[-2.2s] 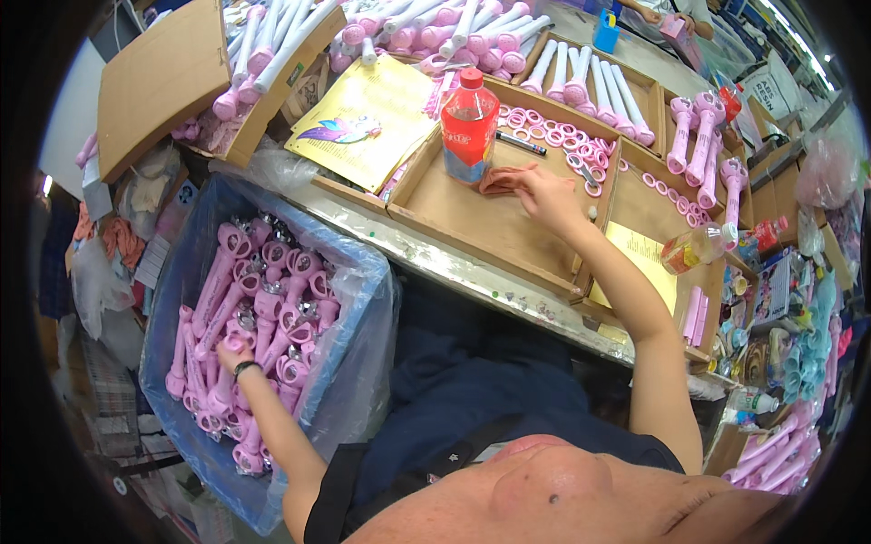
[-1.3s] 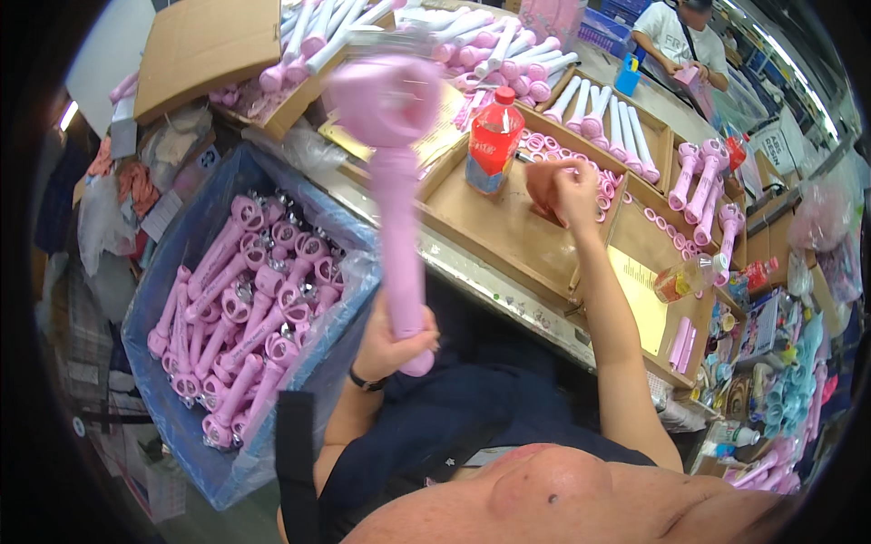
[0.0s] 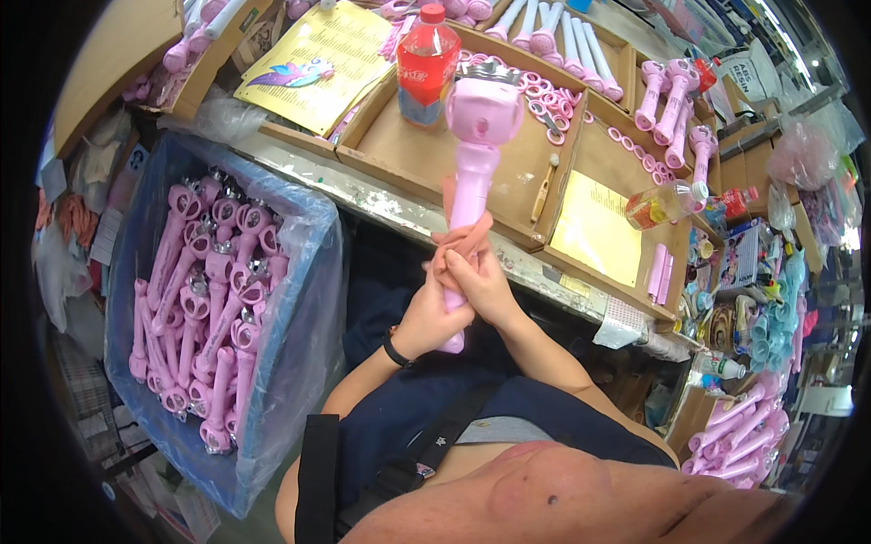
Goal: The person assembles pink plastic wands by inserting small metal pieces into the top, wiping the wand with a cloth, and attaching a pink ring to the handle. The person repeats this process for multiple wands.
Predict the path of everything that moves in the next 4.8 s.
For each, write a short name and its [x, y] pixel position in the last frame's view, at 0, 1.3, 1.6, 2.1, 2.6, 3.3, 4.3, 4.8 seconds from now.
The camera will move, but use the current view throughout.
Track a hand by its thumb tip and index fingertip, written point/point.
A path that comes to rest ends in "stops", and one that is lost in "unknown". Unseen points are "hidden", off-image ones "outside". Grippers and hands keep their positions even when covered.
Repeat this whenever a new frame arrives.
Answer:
pink toy wand with silver crown: [471, 197] [495, 206] [520, 195] [457, 170] [332, 246] [345, 236] [367, 256] [420, 271]
salmon-colored cloth: [463, 234] [472, 165] [514, 159] [457, 273] [477, 278] [494, 312] [514, 251] [482, 169]
left hand: [479, 305]/[454, 250] [473, 318]/[452, 253] [435, 299]/[433, 267] [411, 238]/[380, 199] [245, 261]/[291, 196] [261, 194]/[307, 183] [316, 202]/[381, 209] [390, 240]/[424, 241]
right hand: [456, 231]/[451, 226] [526, 165]/[499, 155] [546, 161]/[510, 157] [439, 278]/[453, 262] [486, 257]/[459, 261] [500, 269]/[478, 303] [505, 249]/[492, 239] [497, 178]/[476, 155]

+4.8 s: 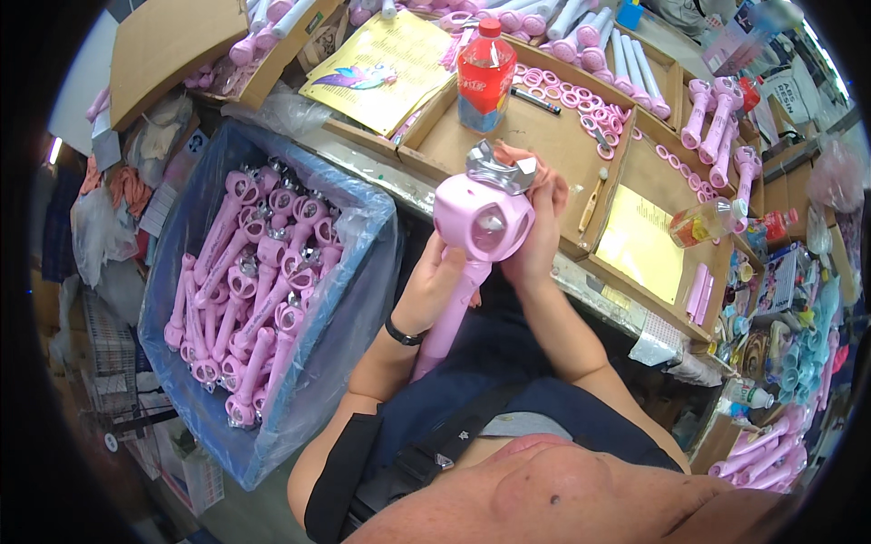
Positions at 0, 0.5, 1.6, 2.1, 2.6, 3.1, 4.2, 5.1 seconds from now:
pink toy wand with silver crown: [470, 265] [470, 261] [481, 268] [483, 268] [484, 271] [477, 273] [469, 206] [473, 220]
salmon-colored cloth: [533, 174] [533, 191] [535, 216] [545, 204] [558, 213] [563, 223] [525, 158] [525, 158]
left hand: [444, 232]/[476, 238] [469, 241]/[476, 237] [474, 245]/[470, 220] [498, 259]/[483, 218] [512, 289]/[462, 218] [464, 246]/[496, 233] [474, 208]/[479, 189] [460, 229]/[500, 189]
right hand: [547, 182]/[529, 161] [531, 196]/[525, 173] [521, 222]/[529, 185] [566, 196]/[539, 177] [571, 198]/[553, 177] [548, 236]/[542, 223] [467, 305]/[480, 273] [529, 330]/[489, 321]

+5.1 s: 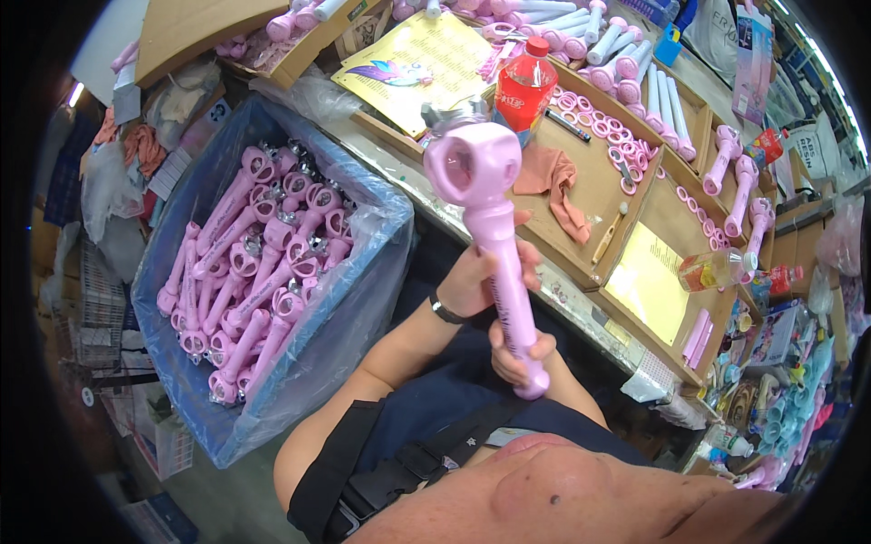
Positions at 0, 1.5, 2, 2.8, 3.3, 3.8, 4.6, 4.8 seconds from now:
pink toy wand with silver crown: [494, 238] [502, 256] [497, 236] [472, 232] [534, 236] [548, 266] [548, 273] [547, 275]
blade with yellow taped handle: [612, 328] [612, 328] [612, 328] [612, 328] [612, 328] [599, 337] [587, 278] [585, 267]
left hand: [482, 247]/[525, 211] [480, 200]/[458, 162] [477, 191]/[446, 155] [409, 194]/[463, 172] [526, 270]/[536, 246] [518, 268]/[545, 293] [553, 304]/[550, 293] [553, 304]/[550, 292]
right hand: [532, 354]/[493, 340] [533, 333]/[506, 346] [501, 319]/[524, 276] [488, 330]/[513, 278] [498, 351]/[511, 319] [599, 346]/[605, 337] [572, 279]/[579, 276] [573, 280]/[580, 277]

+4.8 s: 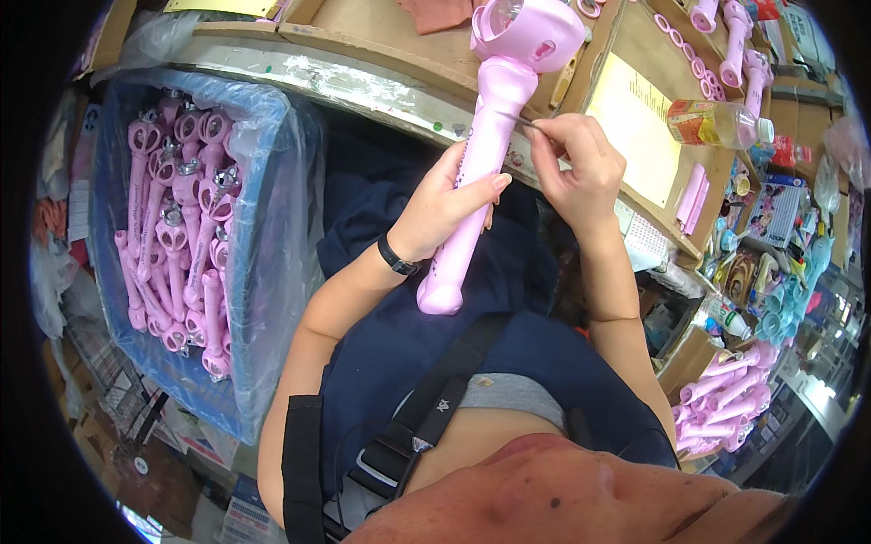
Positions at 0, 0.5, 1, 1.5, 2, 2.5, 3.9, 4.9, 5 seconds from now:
pink toy wand with silver crown: [489, 136] [489, 136] [488, 137] [489, 139] [489, 139] [489, 140] [502, 120] [548, 156] [550, 152]
blade with yellow taped handle: [542, 129] [528, 144] [540, 130] [551, 149] [547, 136] [545, 145] hidden hidden hidden
left hand: [504, 179]/[497, 157] [504, 178]/[498, 159] [505, 178]/[499, 159] [504, 180]/[498, 160] [504, 180]/[497, 164] [504, 181]/[497, 165] [515, 162]/[516, 103] [533, 273]/[541, 158] [549, 254]/[551, 157]
right hand: [528, 140]/[537, 136] [527, 138]/[536, 133] [534, 131]/[545, 129] [545, 154]/[552, 148] [546, 143]/[554, 138] [547, 151]/[552, 144] [576, 28]/outside outside outside

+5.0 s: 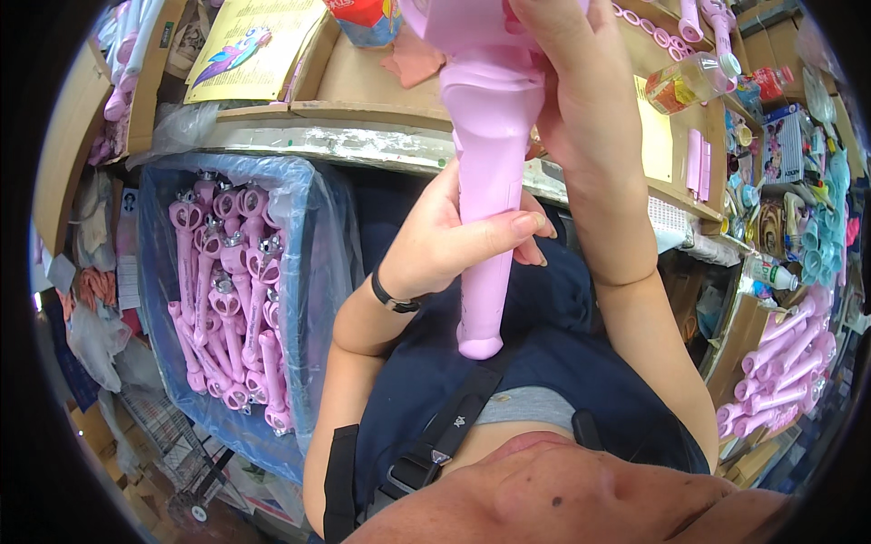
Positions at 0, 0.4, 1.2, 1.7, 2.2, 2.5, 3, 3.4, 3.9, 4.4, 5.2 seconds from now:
pink toy wand with silver crown: [491, 143] [484, 142] [481, 143] [487, 146] [498, 150] [498, 158] stops
blade with yellow taped handle: hidden hidden [576, 209] [595, 201] [604, 203] [618, 218] [601, 217] [598, 214] [598, 210] [600, 197] [590, 203]
left hand: [530, 229]/[523, 155] [526, 212]/[520, 149] [526, 205]/[506, 166] [530, 214]/[512, 169] [538, 220]/[521, 172] [539, 226]/[521, 171] [543, 229]/[526, 160] [542, 226]/[524, 160] [544, 226]/[528, 166] stops
right hand: outside outside [591, 214]/[593, 200] [636, 225]/[626, 209] [608, 205]/[591, 177] [577, 211]/[615, 175] [554, 199]/[591, 185] [549, 200]/[581, 205] [552, 194]/[581, 197] [558, 185]/[592, 158] [550, 185]/[583, 163]

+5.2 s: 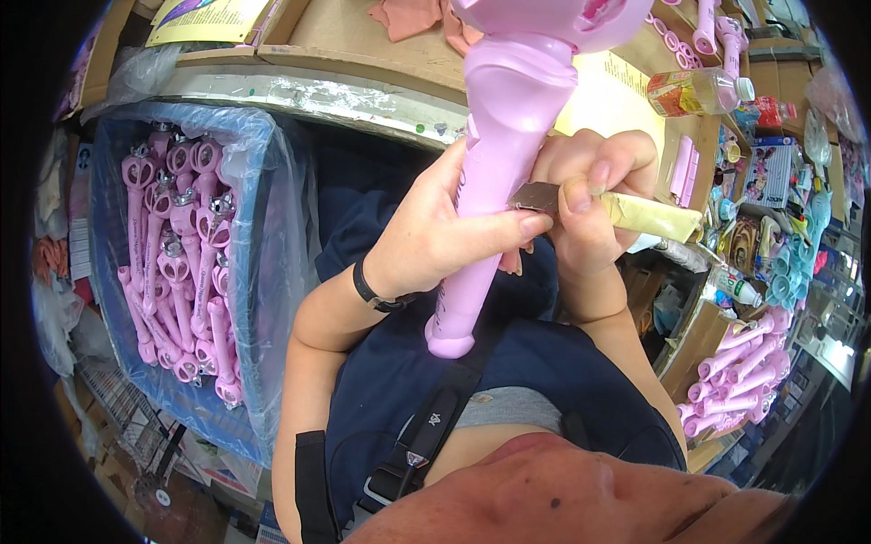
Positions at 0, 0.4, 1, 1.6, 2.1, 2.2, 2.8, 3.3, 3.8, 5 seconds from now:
pink toy wand with silver crown: [504, 143] [464, 105] [357, 118] [321, 146] [328, 147] [325, 135] [315, 137] [324, 146] [334, 144] [322, 141]
blade with yellow taped handle: [607, 209] [610, 184] [556, 165] stops
left hand: [543, 223]/[528, 151] [383, 100]/[514, 125] [341, 164]/[383, 105] [255, 170]/[326, 95] [264, 161]/[331, 100] [262, 162]/[333, 107] [263, 158]/[326, 107] [271, 160]/[334, 112] [286, 155]/[342, 109] [273, 158]/[326, 112]
right hand: [567, 182]/[610, 164] [623, 165]/[609, 162] [541, 179]/[522, 197] [594, 65]/[604, 46] [601, 55]/[602, 42] [611, 46]/[612, 32] [595, 63]/[605, 52] [586, 59]/[597, 47] [600, 56]/[603, 55] [602, 77]/[608, 70]

